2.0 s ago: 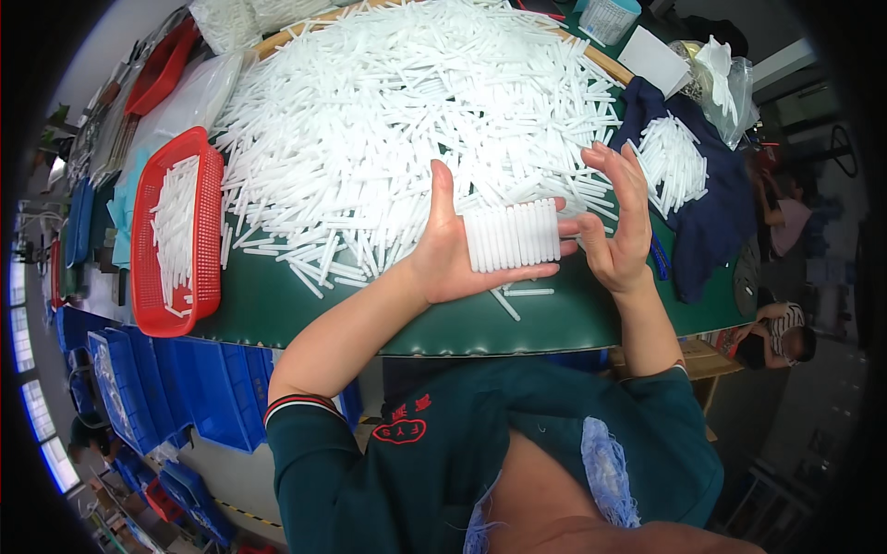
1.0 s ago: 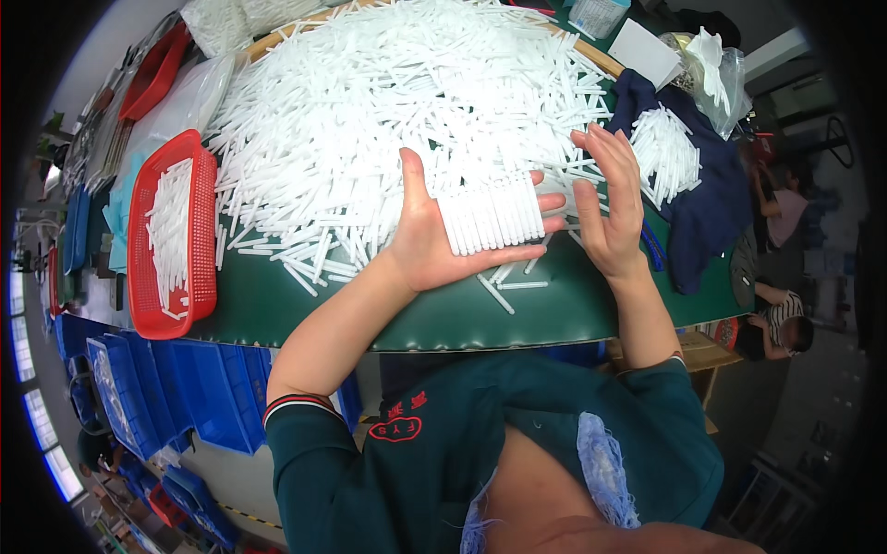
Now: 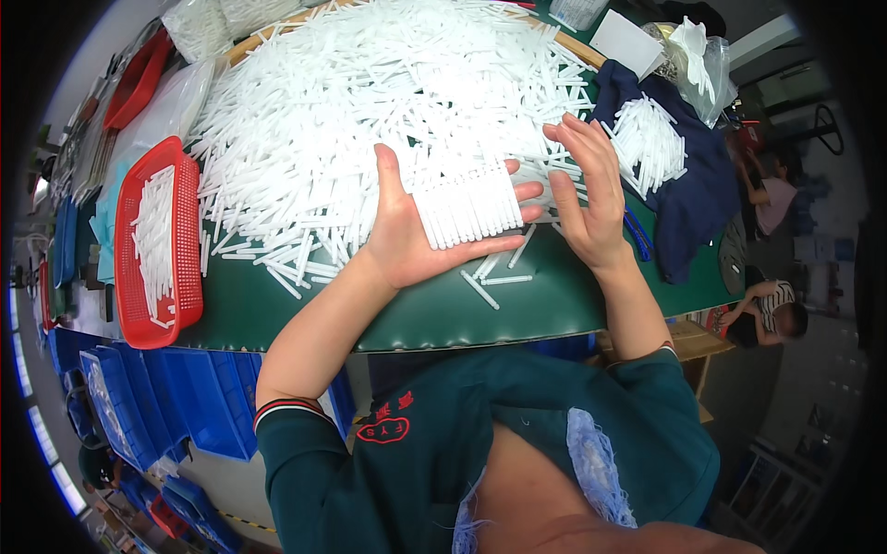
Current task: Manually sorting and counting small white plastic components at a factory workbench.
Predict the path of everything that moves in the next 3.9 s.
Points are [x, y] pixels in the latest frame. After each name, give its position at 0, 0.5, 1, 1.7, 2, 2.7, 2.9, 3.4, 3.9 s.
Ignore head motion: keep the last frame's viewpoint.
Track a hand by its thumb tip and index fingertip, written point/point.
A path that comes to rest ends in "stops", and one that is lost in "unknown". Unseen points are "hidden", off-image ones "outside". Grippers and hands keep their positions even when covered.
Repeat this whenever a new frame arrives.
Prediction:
bunch of white plastic tubes: [470, 208] [469, 206] [469, 201] [479, 220] [481, 222] [486, 221] [486, 221] [494, 223] [452, 192]
right hand: [552, 171]/[555, 130] [551, 170]/[554, 130] [528, 195]/[536, 146] [479, 253]/[461, 186] [481, 254]/[459, 188] [504, 248]/[479, 178] [499, 250]/[477, 179] [502, 254]/[488, 167] [621, 128]/[676, 94]

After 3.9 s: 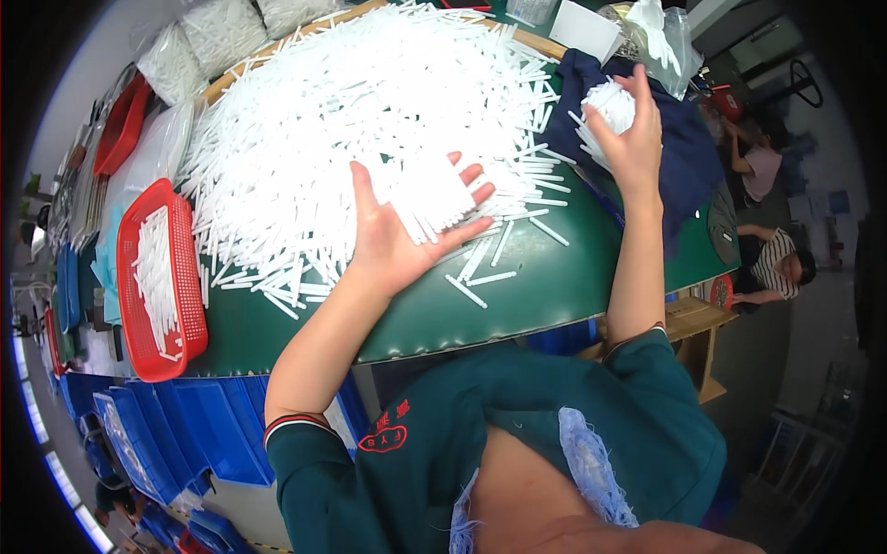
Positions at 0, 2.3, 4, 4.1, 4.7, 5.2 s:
bunch of white plastic tubes: hidden hidden [335, 147] [332, 150] [387, 161] [432, 197]
left hand: [349, 159]/[458, 156] [362, 222]/[319, 137] [331, 100]/[344, 100] [334, 104]/[347, 103] [396, 120]/[408, 121] [432, 158]/[446, 153]
right hand: [588, 115]/[638, 72] [390, 255]/[380, 179] [323, 205]/[316, 89] [326, 198]/[312, 89] [385, 201]/[336, 122] [435, 232]/[414, 133]

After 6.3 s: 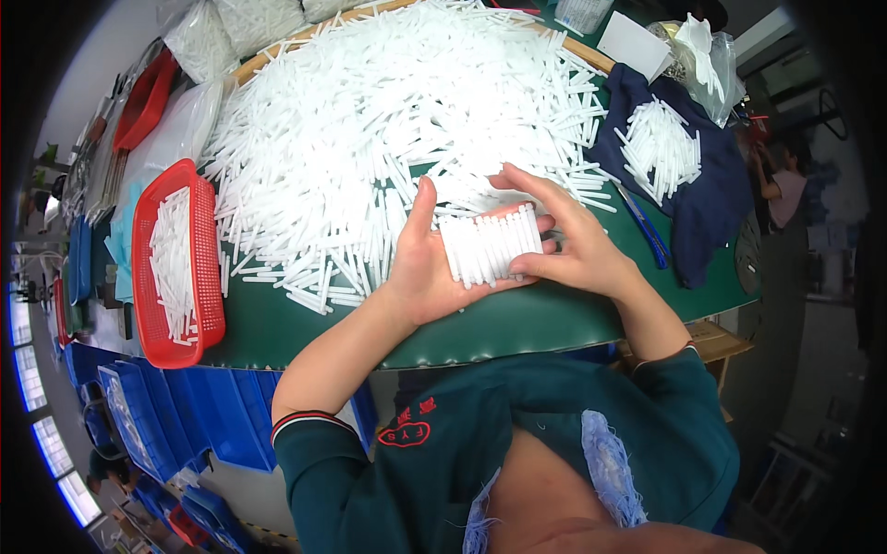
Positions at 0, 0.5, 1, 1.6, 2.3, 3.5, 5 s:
bunch of white plastic tubes: [491, 247] [495, 258] [500, 260] [492, 270] [493, 271] [496, 255] [492, 250]
left hand: [416, 174]/[522, 200] [426, 186]/[535, 215] [444, 189]/[532, 201] [438, 187]/[541, 208] [427, 188]/[536, 215] [412, 176]/[537, 202] [391, 175]/[538, 197]
right hand: [513, 262]/[503, 173] [494, 274]/[495, 178] [491, 287]/[486, 202] [487, 324]/[472, 236] [496, 327]/[485, 229] [525, 258]/[522, 171] [529, 258]/[524, 184]

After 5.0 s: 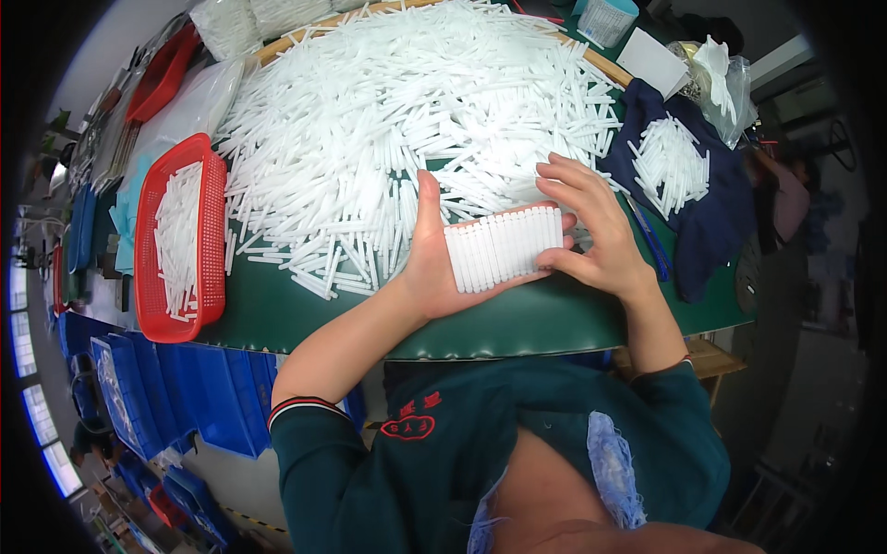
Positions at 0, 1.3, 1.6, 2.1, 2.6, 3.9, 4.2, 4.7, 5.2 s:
bunch of white plastic tubes: [503, 248] [529, 271] [518, 259] [520, 257] [520, 251] [517, 249] [511, 242] stops
left hand: [409, 166]/[551, 201] [444, 184]/[562, 228] [439, 179]/[552, 213] [436, 181]/[553, 214] [433, 169]/[555, 210] [429, 168]/[548, 205] [416, 166]/[539, 195] [421, 170]/[542, 201] [424, 169]/[546, 206]
right hand: [537, 259]/[539, 186] [537, 256]/[531, 244] [519, 265]/[515, 210] [547, 261]/[551, 181] [611, 179]/[644, 122] [598, 212]/[624, 130] [537, 288]/[529, 186] [529, 285]/[525, 190] [553, 229]/[577, 159]

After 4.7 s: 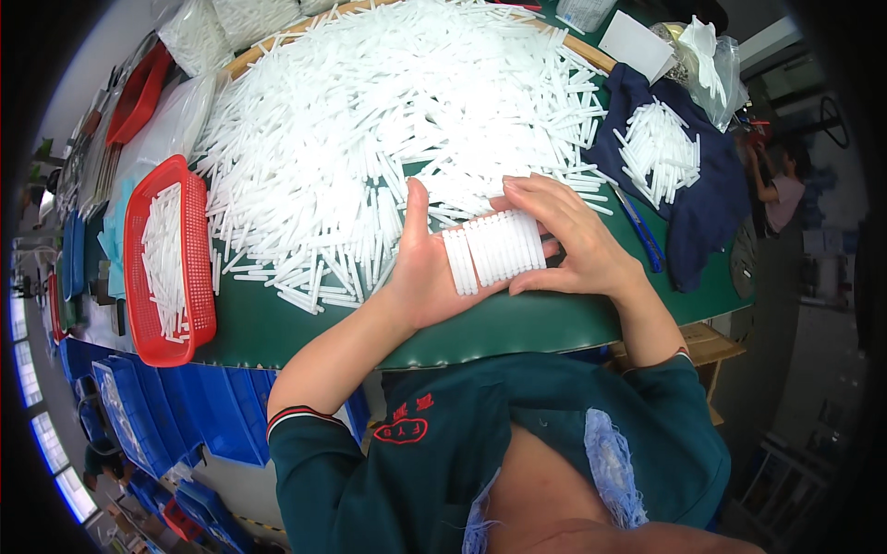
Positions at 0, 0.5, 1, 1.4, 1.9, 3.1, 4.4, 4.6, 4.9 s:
left hand: [397, 177]/[525, 199] [399, 176]/[529, 204] [397, 173]/[528, 200] [386, 166]/[518, 187] [385, 168]/[515, 183] [399, 172]/[517, 194] unknown
right hand: [515, 288]/[505, 191] [537, 229]/[557, 156] [547, 212]/[559, 153] [544, 211]/[552, 155] [512, 269]/[510, 185] [503, 284]/[497, 199] [568, 194]/[583, 151] [568, 192]/[580, 150] [567, 192]/[575, 150]

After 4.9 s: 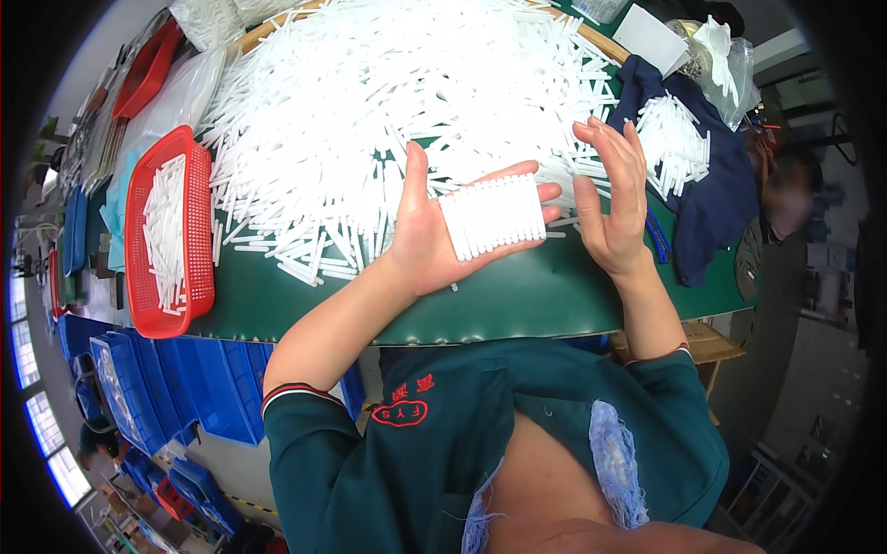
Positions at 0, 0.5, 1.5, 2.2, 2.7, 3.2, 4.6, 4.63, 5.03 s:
single white plastic tube: hidden [538, 206] [621, 121] hidden hidden hidden hidden hidden hidden
left hand: [397, 138]/[532, 168] [402, 142]/[534, 169] [411, 144]/[537, 175] [414, 147]/[538, 177] stops
right hand: [576, 174]/[587, 131] [535, 224]/[549, 152] [611, 151]/[651, 92] [507, 246]/[518, 148] [529, 226]/[530, 147] [524, 245]/[515, 176] [516, 230]/[539, 139] [503, 245]/[524, 148] [500, 247]/[518, 154]

